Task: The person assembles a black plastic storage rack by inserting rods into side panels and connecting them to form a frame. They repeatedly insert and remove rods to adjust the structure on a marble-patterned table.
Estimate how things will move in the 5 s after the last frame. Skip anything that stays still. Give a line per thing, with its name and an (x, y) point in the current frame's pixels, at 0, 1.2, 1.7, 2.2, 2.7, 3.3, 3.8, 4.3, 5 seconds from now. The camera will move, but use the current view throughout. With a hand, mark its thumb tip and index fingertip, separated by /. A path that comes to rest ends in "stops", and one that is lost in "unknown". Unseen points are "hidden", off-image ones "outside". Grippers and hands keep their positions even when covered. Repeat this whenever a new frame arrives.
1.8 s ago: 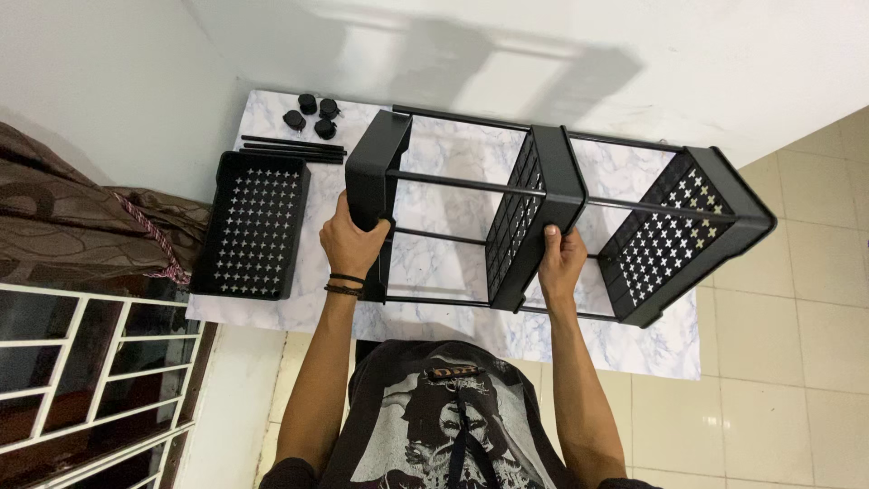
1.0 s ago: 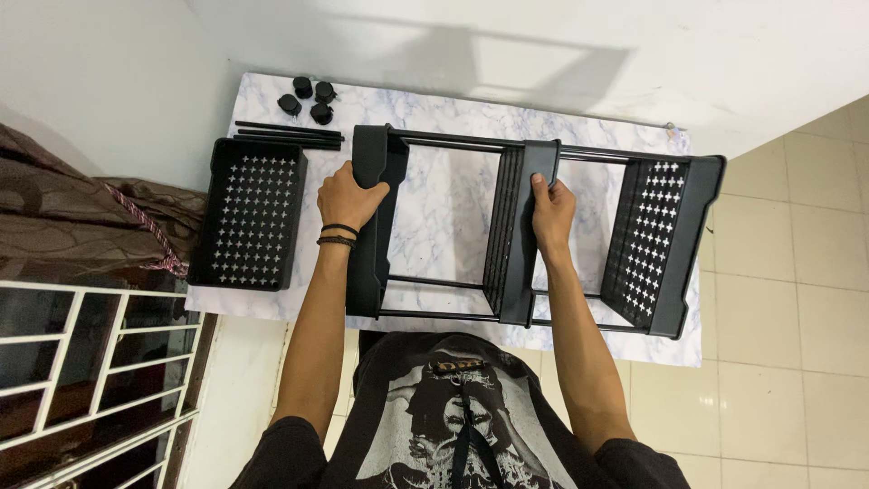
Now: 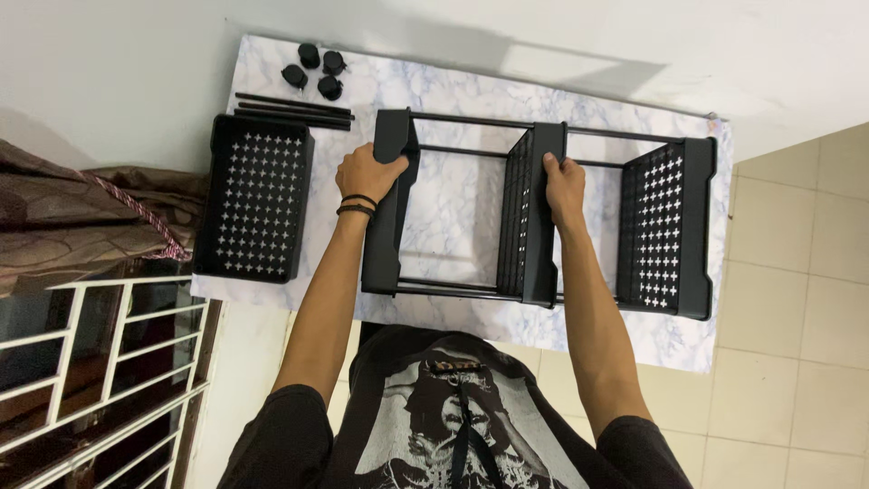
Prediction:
left hand: (405, 161)/(384, 165) (399, 256)/(370, 223) (395, 258)/(371, 223) (396, 257)/(377, 227) (397, 259)/(379, 219) (397, 258)/(379, 218) (400, 256)/(369, 211) (380, 229)/(368, 203) (379, 232)/(367, 204)
right hand: (548, 156)/(543, 167) (392, 283)/(397, 292) (394, 293)/(410, 285) (396, 284)/(413, 285) (394, 280)/(422, 288) (394, 285)/(420, 290) (400, 279)/(427, 293) (394, 276)/(403, 291) (390, 268)/(417, 289)

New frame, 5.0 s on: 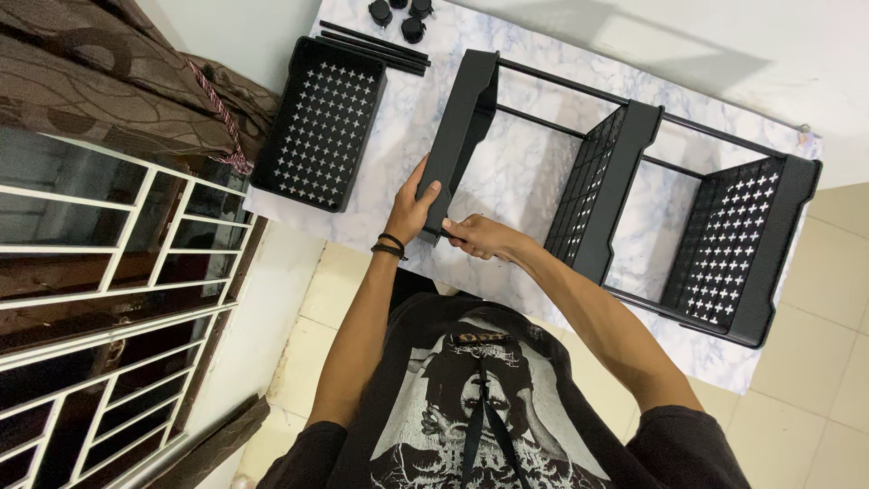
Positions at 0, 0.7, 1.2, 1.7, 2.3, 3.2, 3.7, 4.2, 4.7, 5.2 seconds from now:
black tiered rack frame: (608, 194) (612, 204) (611, 202) (600, 202) (619, 156) stops
black perforated plastic basket: (459, 143) (478, 154) (466, 158) (411, 148) (384, 145) (336, 92) (345, 93) (337, 90) (344, 94) (342, 98)
black rod: (505, 250) (511, 262) (507, 263) (502, 260) (515, 214) stops
left hand: (437, 183)/(428, 155) (445, 191)/(443, 167) (440, 199)/(431, 168) (377, 201)/(367, 169) (332, 198)/(339, 172) (294, 140)/(294, 128) (301, 135)/(301, 127) (295, 134)/(292, 127) (299, 140)/(296, 134) (295, 135)/(288, 124)
right hand: (442, 220)/(463, 248) (450, 231)/(471, 252) (440, 230)/(466, 254) (434, 233)/(448, 246) (433, 204)/(453, 179) (380, 151)/(391, 125) (379, 148)/(394, 126) (374, 144)/(386, 124) (380, 151)/(394, 131) (380, 155)/(394, 144)

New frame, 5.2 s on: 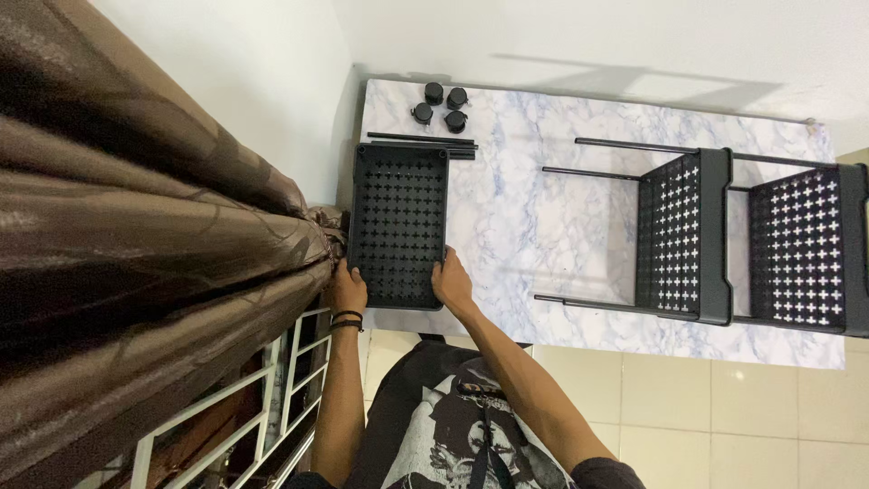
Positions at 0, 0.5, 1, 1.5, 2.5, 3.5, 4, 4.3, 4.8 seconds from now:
black tiered rack frame: (690, 236) (690, 236) (690, 236) (701, 268) (689, 261) stops
black perforated plastic basket: (399, 227) (395, 225) (395, 253) stops
black rod: (614, 307) (614, 307) (614, 307) (609, 338) (609, 340) (604, 339) stops
left hand: (355, 266)/(343, 255) (360, 267)/(342, 252) (510, 303)/(513, 281) (647, 358)/(655, 329) (659, 347)/(651, 340) (656, 345)/(633, 337) stops
right hand: (438, 262)/(445, 246) (425, 261)/(443, 250) (535, 325)/(535, 308) (700, 318)/(713, 309) (678, 303)/(689, 316) stops

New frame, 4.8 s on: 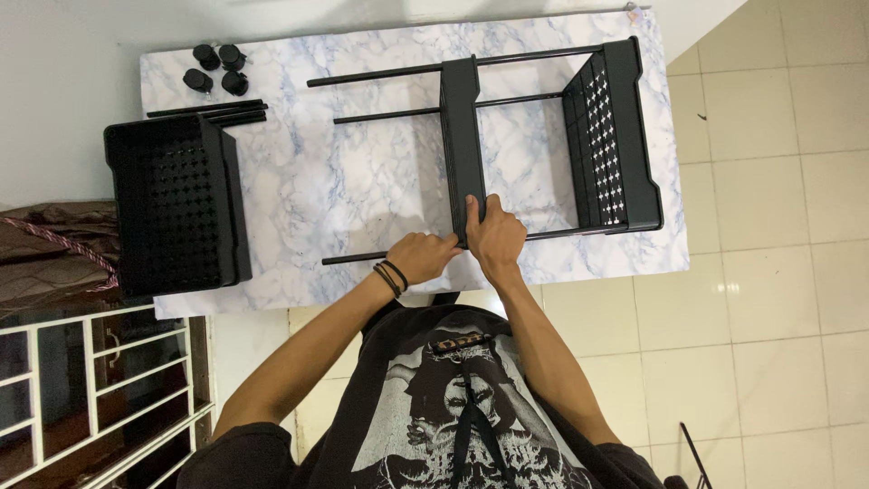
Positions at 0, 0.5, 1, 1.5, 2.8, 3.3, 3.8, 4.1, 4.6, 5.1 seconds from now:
left hand: (458, 253)/(446, 247) (463, 254)/(451, 257) (460, 253)/(453, 254) (453, 255)/(444, 253) (451, 248)/(451, 247) (453, 254)/(454, 252) (453, 260)/(450, 254) (439, 269)/(437, 239) (428, 251)/(419, 254) (432, 263)/(413, 263)

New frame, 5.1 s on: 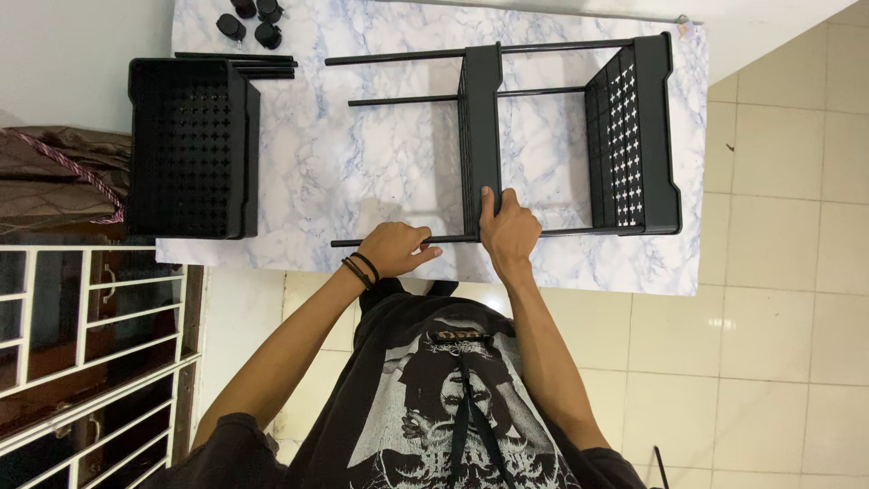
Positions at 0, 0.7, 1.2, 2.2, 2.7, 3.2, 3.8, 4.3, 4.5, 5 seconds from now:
left hand: (437, 252)/(418, 249) (391, 234)/(370, 248) (388, 250)/(366, 258) (418, 231)/(401, 242) (412, 251)/(395, 251) (428, 251)/(408, 244) (470, 247)/(452, 245) (477, 239)/(443, 238) (478, 240)/(446, 245) (482, 251)/(470, 242)

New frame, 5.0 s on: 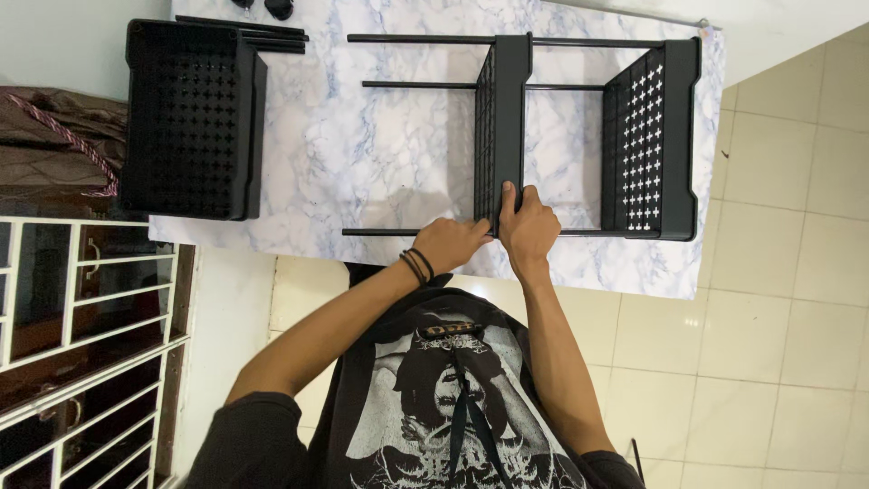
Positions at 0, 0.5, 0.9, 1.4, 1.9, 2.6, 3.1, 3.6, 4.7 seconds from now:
black tiered rack frame: (505, 136) (505, 139) (505, 139) (507, 138) (507, 139) (510, 140) (520, 146) (526, 133) (526, 133)
black rod: (415, 232) (420, 236) (422, 238) (422, 237) (422, 240) (414, 248) (427, 249) (319, 194) (209, 30)
left hand: (488, 243)/(476, 233) (493, 234)/(470, 242) (494, 232)/(472, 244) (491, 245)/(473, 237) (494, 235)/(468, 245) (477, 250)/(461, 245) (475, 262)/(453, 262) (384, 186)/(377, 190) (135, 10)/outside
right hand: (508, 185)/(520, 208) (512, 184)/(523, 207) (513, 184)/(525, 207) (514, 184)/(526, 208) (513, 186)/(526, 209) (519, 186)/(530, 210) (524, 194)/(545, 186) (384, 189)/(389, 186) (302, 47)/(308, 51)

